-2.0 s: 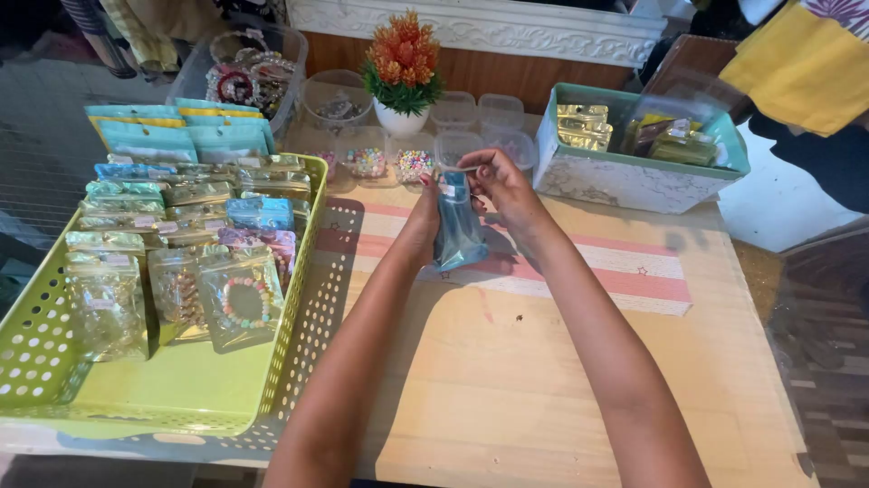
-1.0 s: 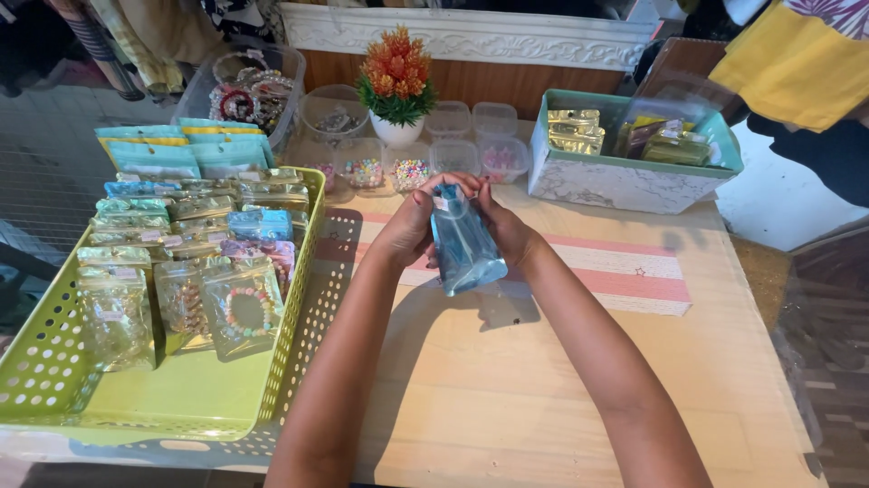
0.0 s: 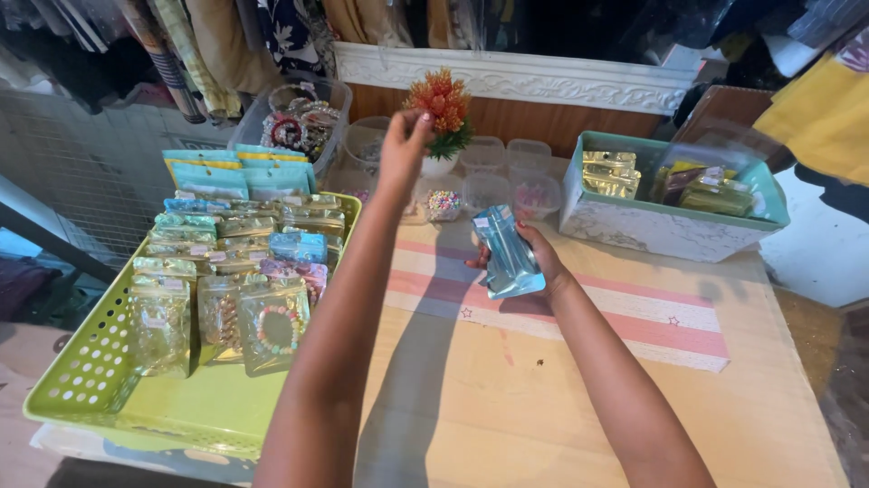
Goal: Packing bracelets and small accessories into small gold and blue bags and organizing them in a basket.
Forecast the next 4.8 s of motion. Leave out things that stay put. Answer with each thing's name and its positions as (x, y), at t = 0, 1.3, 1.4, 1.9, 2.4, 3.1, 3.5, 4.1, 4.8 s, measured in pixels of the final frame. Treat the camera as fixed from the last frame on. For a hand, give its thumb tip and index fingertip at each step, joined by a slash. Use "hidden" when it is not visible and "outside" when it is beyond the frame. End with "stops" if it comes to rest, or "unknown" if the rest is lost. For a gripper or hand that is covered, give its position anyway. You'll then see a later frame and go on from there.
blue zip pouch: (508, 253) (507, 259) (507, 257) (516, 252) (518, 254) (518, 255) (519, 255) (525, 242) (528, 202)
white and clear bead bracelet: hidden (354, 105) (390, 112) (494, 179) (510, 198) (497, 174) (509, 199) (521, 254) (523, 213)
left hand: (424, 114)/(425, 112) (348, 75)/(347, 70) (382, 86)/(385, 79) (489, 156)/(494, 152) (498, 166)/(506, 163) (490, 146)/(499, 141) (502, 172)/(511, 165) (519, 217)/(508, 202) (505, 209)/(489, 171)
right hand: (518, 221)/(483, 242) (516, 227)/(482, 245) (517, 225)/(482, 241) (532, 219)/(493, 230) (534, 217)/(491, 231) (535, 223)/(491, 233) (538, 221)/(494, 228) (553, 203)/(501, 204) (540, 211)/(537, 213)

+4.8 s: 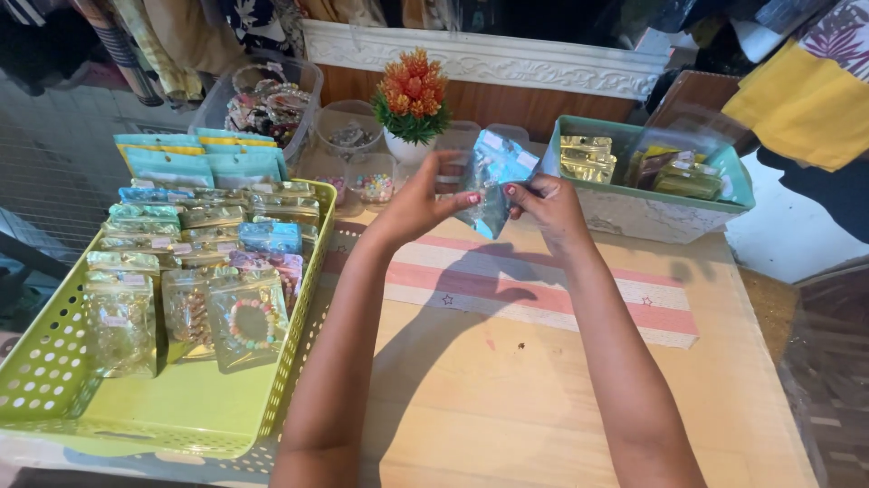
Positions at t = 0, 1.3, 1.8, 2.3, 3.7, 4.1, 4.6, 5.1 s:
blue zip pouch: (494, 183) (485, 235) (481, 198) (435, 182) (442, 184) (447, 183) (445, 183) (482, 167)
white and clear bead bracelet: (489, 194) (480, 244) (477, 198) (432, 181) (438, 184) (445, 186) (443, 183) (473, 165)
left hand: (471, 190)/(454, 151) (486, 237)/(503, 223) (436, 178)/(502, 200) (392, 161)/(418, 137) (413, 163)/(435, 140) (427, 162)/(442, 135) (433, 167)/(439, 135) (452, 177)/(464, 135)
right hand: (507, 192)/(504, 194) (514, 215)/(513, 213) (518, 199)/(520, 196) (474, 220)/(473, 200) (497, 242)/(472, 197) (493, 242)/(471, 185) (495, 249)/(481, 200) (523, 197)/(511, 182)

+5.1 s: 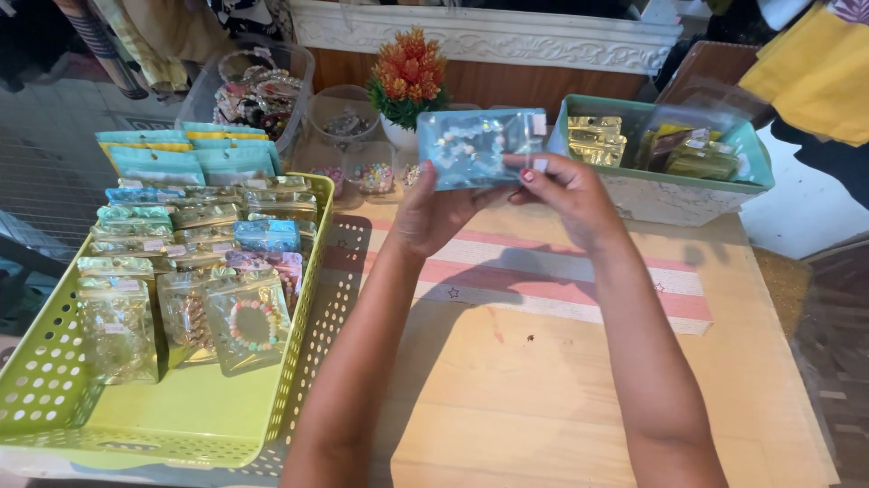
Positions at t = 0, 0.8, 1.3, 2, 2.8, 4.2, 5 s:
blue zip pouch: (479, 148) (499, 232) (503, 230) (507, 205) (496, 208) (438, 171) (116, 335)
white and clear bead bracelet: (470, 146) (493, 247) (499, 240) (501, 217) (492, 222) (432, 184) (117, 345)
left hand: (447, 159)/(459, 113) (517, 229)/(538, 202) (514, 207)/(510, 176) (507, 185)/(500, 181) (498, 181)/(490, 177) (433, 148)/(425, 122) (83, 330)/(79, 298)
right hand: (523, 179)/(510, 163) (539, 236)/(531, 223) (528, 218)/(529, 206) (521, 193)/(529, 165) (510, 185)/(518, 169) (466, 214)/(460, 219) (460, 220)/(455, 222)

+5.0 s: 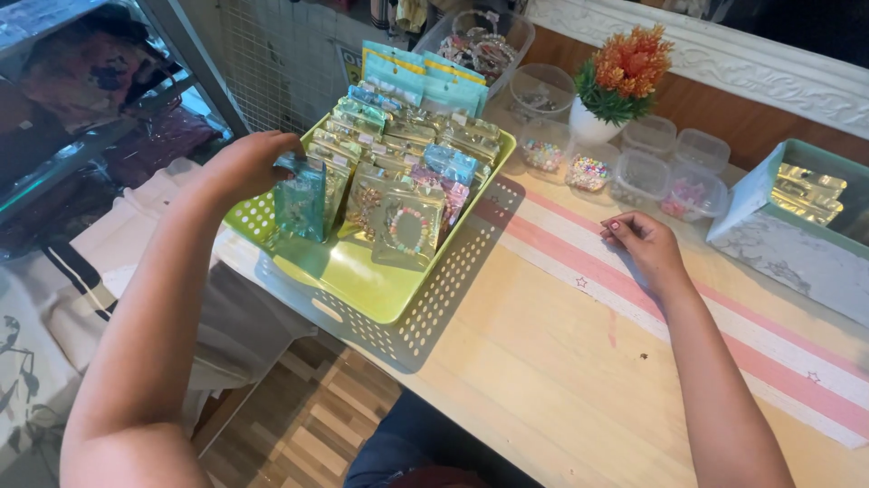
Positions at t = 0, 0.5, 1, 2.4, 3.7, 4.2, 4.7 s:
white and clear bead bracelet: (299, 206) (314, 207) (315, 198) stops
gold zip pouch: hidden hidden hidden (833, 176) (636, 219) (638, 220) (632, 215)
left hand: (293, 181)/(300, 156) (310, 185)/(337, 146) (648, 198)/(646, 164) (637, 219)/(635, 209) (645, 218)/(631, 168) (645, 232)/(633, 164) (650, 216)/(640, 173)
right hand: (613, 225)/(606, 225) (613, 227)/(606, 227) (618, 223)/(612, 224) outside (654, 208)/(662, 204) (642, 200)/(643, 197) (647, 207)/(643, 192)

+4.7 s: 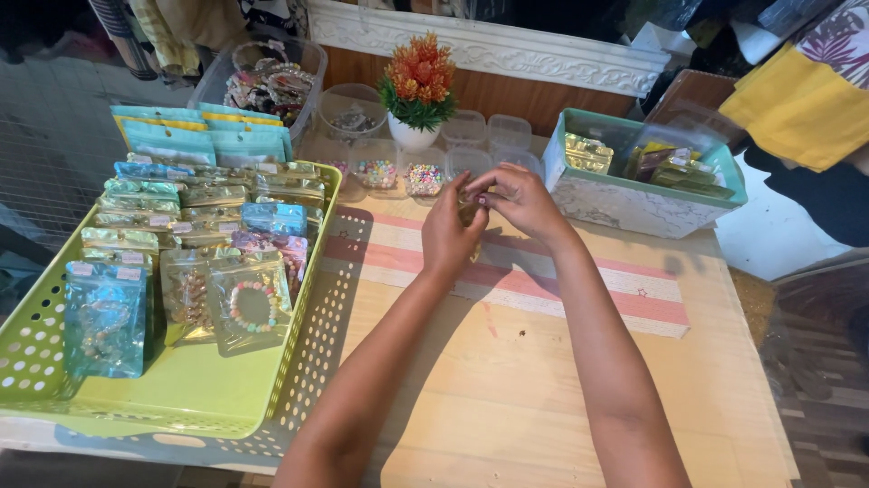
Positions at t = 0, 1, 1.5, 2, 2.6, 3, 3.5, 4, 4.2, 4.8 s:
gold zip pouch: (471, 213) (477, 204) (487, 223) (489, 225) (483, 228) (484, 227) (503, 213) (507, 209) (492, 183) (480, 166)
red bead bracelet: hidden hidden hidden hidden (486, 140) (485, 172) (499, 191) (503, 217) (490, 194) (475, 182)
left hand: (486, 209)/(464, 172) (409, 109)/(395, 91) (282, 91)/(275, 78) (272, 78)/(271, 67) (474, 124)/(471, 120) (470, 172)/(469, 167) (491, 174)/(492, 168) (499, 188)/(496, 168) (488, 168)/(475, 150) (473, 151)/(477, 120)
right hand: (481, 202)/(472, 190) (492, 202)/(466, 175) (498, 209)/(466, 196) (501, 211)/(469, 197) (499, 221)/(464, 205) (502, 214)/(464, 196) (515, 207)/(486, 184) (521, 200)/(500, 185) (516, 197)/(485, 170) (482, 191)/(472, 189)

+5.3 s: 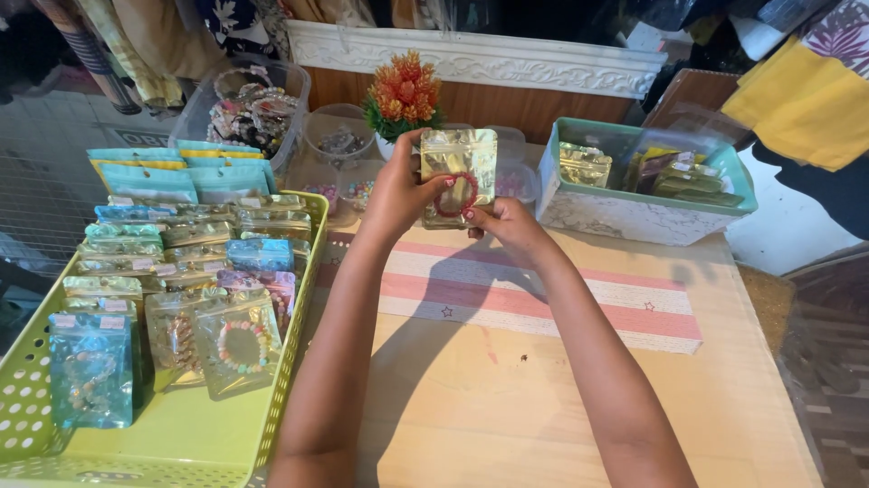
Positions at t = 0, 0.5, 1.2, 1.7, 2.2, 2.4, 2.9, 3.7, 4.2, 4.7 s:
gold zip pouch: (458, 176) (471, 175) (466, 211) (467, 218) (469, 216) (467, 217) (405, 184) (157, 368) stops
red bead bracelet: (454, 194) (462, 189) (458, 221) (458, 226) (462, 224) (461, 225) (395, 194) (149, 370) (158, 383) (153, 382)
left hand: (449, 180)/(426, 132) (464, 199)/(445, 152) (459, 190)/(448, 172) (462, 185)/(452, 182) (467, 196)/(458, 184) (468, 196)/(455, 187) (399, 154)/(399, 137) (139, 351)/(149, 317) (164, 416)/(166, 313) (164, 389)/(159, 322)
right hand: (468, 215)/(466, 224) (471, 210)/(468, 201) (473, 203)/(477, 188) (482, 193)/(480, 191) (490, 188)/(493, 196) (488, 191)/(484, 191) (466, 205)/(449, 216) (443, 217)/(436, 222) stops

